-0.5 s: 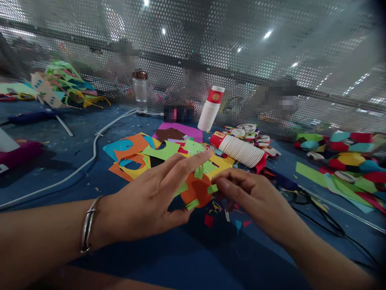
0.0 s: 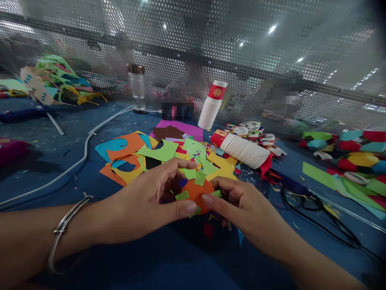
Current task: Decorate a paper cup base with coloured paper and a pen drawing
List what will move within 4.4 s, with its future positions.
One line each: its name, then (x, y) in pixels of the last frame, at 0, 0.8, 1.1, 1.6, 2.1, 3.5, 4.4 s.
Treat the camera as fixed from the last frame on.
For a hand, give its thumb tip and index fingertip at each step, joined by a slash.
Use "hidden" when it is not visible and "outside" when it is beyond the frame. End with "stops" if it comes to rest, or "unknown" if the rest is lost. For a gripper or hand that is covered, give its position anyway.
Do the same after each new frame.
paper cup base with orange disc and green tabs: (198, 194) (194, 182) (194, 186) (198, 190) (195, 183) (193, 193) (186, 170)
left hand: (194, 204)/(198, 169) (201, 190)/(191, 174) (200, 192)/(196, 180) (199, 200)/(207, 179) (197, 191)/(194, 187) (199, 191)/(191, 195) (195, 179)/(185, 164)
right hand: (197, 201)/(205, 207) (190, 202)/(205, 214) (193, 209)/(203, 219) (192, 218)/(203, 224) (193, 206)/(205, 217) (194, 203)/(207, 211) (202, 187)/(204, 200)

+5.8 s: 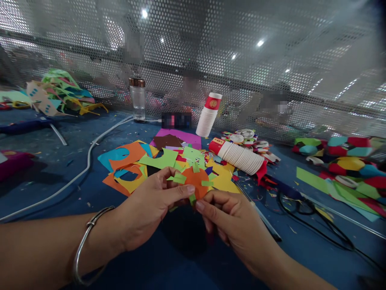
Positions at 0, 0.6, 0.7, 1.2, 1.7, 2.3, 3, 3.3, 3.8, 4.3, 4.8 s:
paper cup base with orange disc and green tabs: (195, 183) (198, 187) (199, 192) (195, 186) (195, 184) (194, 185) (191, 181) (189, 210) (189, 216) (189, 218) (187, 230)
left hand: (201, 186)/(184, 174) (184, 191)/(188, 195) (185, 191)/(190, 199) (184, 175)/(184, 163) (190, 185)/(182, 160) (189, 187)/(179, 157) (184, 179)/(177, 155) (184, 205)/(183, 178) (187, 225)/(189, 189) (190, 242)/(197, 193) (191, 250)/(204, 203)
right hand: (190, 201)/(199, 217) (215, 181)/(219, 207) (218, 179)/(217, 204) (211, 187)/(218, 211) (210, 189)/(215, 211) (214, 186)/(212, 199) (212, 188)/(211, 198) (226, 178)/(226, 185) (229, 175)/(227, 180) (227, 177)/(226, 181) (225, 178)/(225, 182)

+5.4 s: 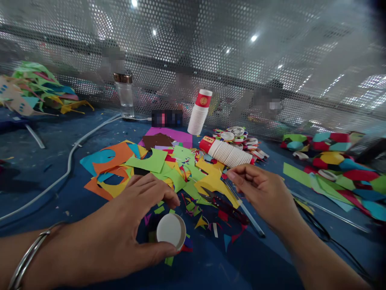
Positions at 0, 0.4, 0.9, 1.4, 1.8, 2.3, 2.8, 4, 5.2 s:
clear pen with black tip: (247, 212) (247, 212) (241, 222) (181, 235) (216, 246) (226, 221) (203, 226) (205, 251) (206, 218)
left hand: (170, 245)/(176, 208) (173, 218)/(167, 210) (173, 210)/(175, 203) (182, 201)/(193, 187) (188, 203)/(193, 195) (164, 213)/(172, 196) (155, 260)/(177, 217) (154, 250)/(175, 217) (157, 254)/(174, 218)
right hand: (228, 172)/(228, 177) (230, 191)/(233, 193) (230, 193)/(225, 188) (196, 210)/(188, 215) (196, 212)/(186, 206) (210, 209)/(200, 213) (190, 222)/(186, 225) (196, 239)/(187, 244) (188, 208)/(187, 225)

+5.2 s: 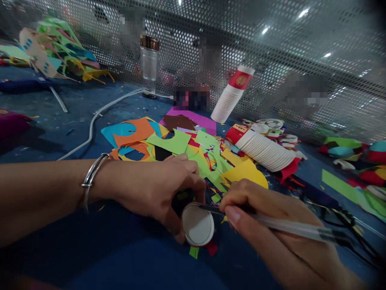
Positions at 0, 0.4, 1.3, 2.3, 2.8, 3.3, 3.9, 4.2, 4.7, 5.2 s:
clear pen with black tip: (271, 223) (285, 232) (286, 241) (281, 225) (260, 224) (260, 221) (259, 222) (265, 225) (268, 229) (270, 234)
right hand: (229, 203)/(226, 221) (237, 221)/(242, 244) (240, 215)/(238, 230) (237, 210)/(233, 217) (217, 212)/(216, 235) (221, 201)/(215, 220) (220, 202)/(213, 219) (226, 205)/(220, 225) (224, 211)/(217, 225) (225, 215)/(222, 235)

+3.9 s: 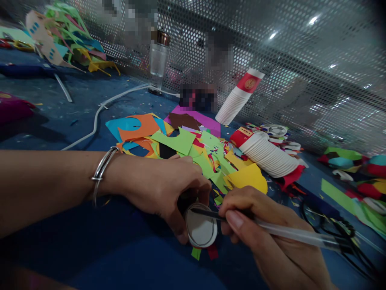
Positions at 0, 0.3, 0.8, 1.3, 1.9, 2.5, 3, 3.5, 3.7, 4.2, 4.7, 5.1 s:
clear pen with black tip: (268, 228) (275, 232) (277, 237) (280, 242) (287, 235) (286, 218) (278, 220) (275, 229) (276, 231) (276, 234) (287, 243) (290, 243)
right hand: (227, 205)/(219, 222) (233, 209)/(226, 228) (231, 214)/(222, 228) (232, 219)/(228, 239) (240, 212)/(239, 241) (243, 203)/(245, 227) (238, 198)/(230, 219) (233, 204)/(224, 224) (231, 204)/(224, 225) (231, 210)/(225, 232) (235, 222)/(230, 237) (240, 217)/(237, 241)

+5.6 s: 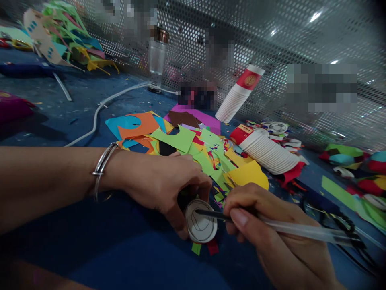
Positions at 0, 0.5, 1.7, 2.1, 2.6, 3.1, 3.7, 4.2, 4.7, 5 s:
clear pen with black tip: (274, 226) (289, 235) (291, 234) (293, 234) (280, 226) (293, 234) (282, 227) (282, 228) (296, 235) (297, 238)
right hand: (231, 206)/(224, 223) (238, 211)/(235, 233) (239, 210)/(234, 232) (244, 207)/(240, 229) (233, 202)/(228, 221) (246, 210)/(240, 230) (234, 202)/(228, 219) (234, 204)/(230, 223) (245, 209)/(240, 229) (246, 210)/(241, 232)

